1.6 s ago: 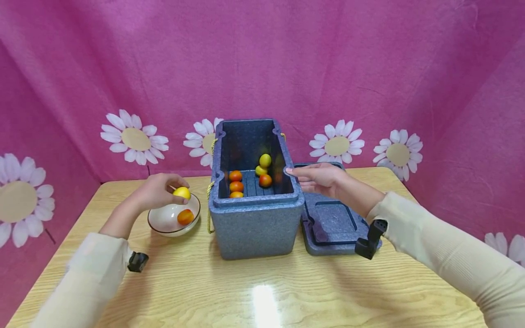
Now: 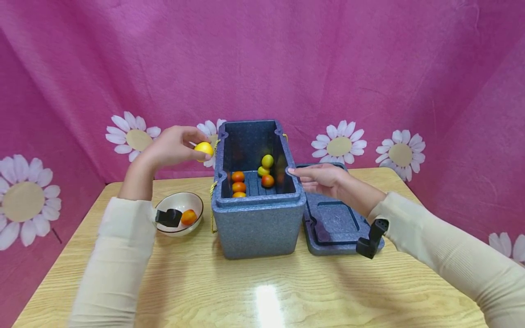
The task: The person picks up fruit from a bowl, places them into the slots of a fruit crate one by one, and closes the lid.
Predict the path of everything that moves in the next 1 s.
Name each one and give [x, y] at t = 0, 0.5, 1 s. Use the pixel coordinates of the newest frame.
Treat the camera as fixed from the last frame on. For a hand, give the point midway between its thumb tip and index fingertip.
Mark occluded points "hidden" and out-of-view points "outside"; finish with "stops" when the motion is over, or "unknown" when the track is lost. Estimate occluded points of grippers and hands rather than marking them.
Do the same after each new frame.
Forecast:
yellow lemon: [204, 150] [214, 132] [239, 127]
left hand: [215, 151] [225, 133] [248, 128]

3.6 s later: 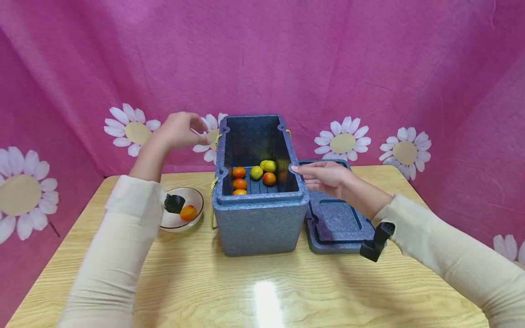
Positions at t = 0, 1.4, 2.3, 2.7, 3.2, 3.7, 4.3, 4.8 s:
small orange: [188, 213] [186, 212] [183, 211] [180, 208] [178, 208] [182, 199] [188, 188] [190, 177]
left hand: [214, 138] [198, 210] [193, 210] [191, 209] [189, 206] [192, 197] [198, 187] [201, 177]

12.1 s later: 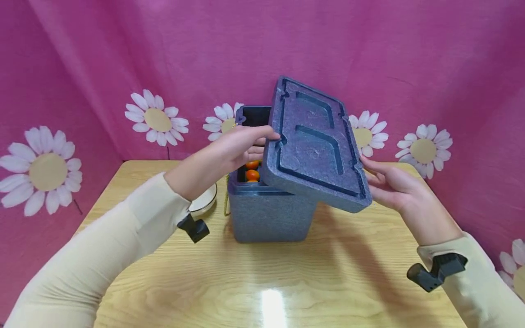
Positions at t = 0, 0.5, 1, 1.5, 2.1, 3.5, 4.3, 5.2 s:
blue-grey foam crate lid: [314, 138] [289, 134] [277, 127] [275, 122] [280, 88] [282, 134] [271, 144] [273, 141]
left hand: [280, 138] [246, 144] [237, 139] [235, 136] [232, 116] [227, 129] [228, 148] [232, 160]
right hand: [356, 157] [337, 146] [323, 140] [321, 135] [325, 117] unknown

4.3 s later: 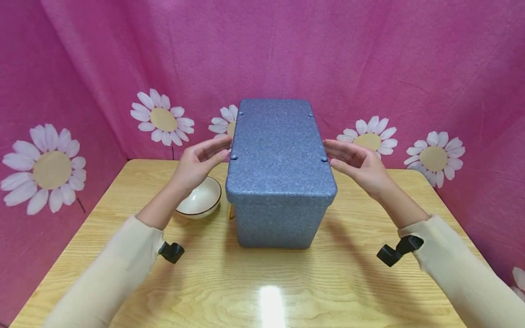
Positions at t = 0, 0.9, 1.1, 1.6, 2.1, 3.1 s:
left hand: [234, 148] [238, 160] [238, 160] [246, 156] [248, 164] [257, 108]
right hand: [327, 153] [331, 165] [331, 166] [325, 158] [324, 163] [307, 117]

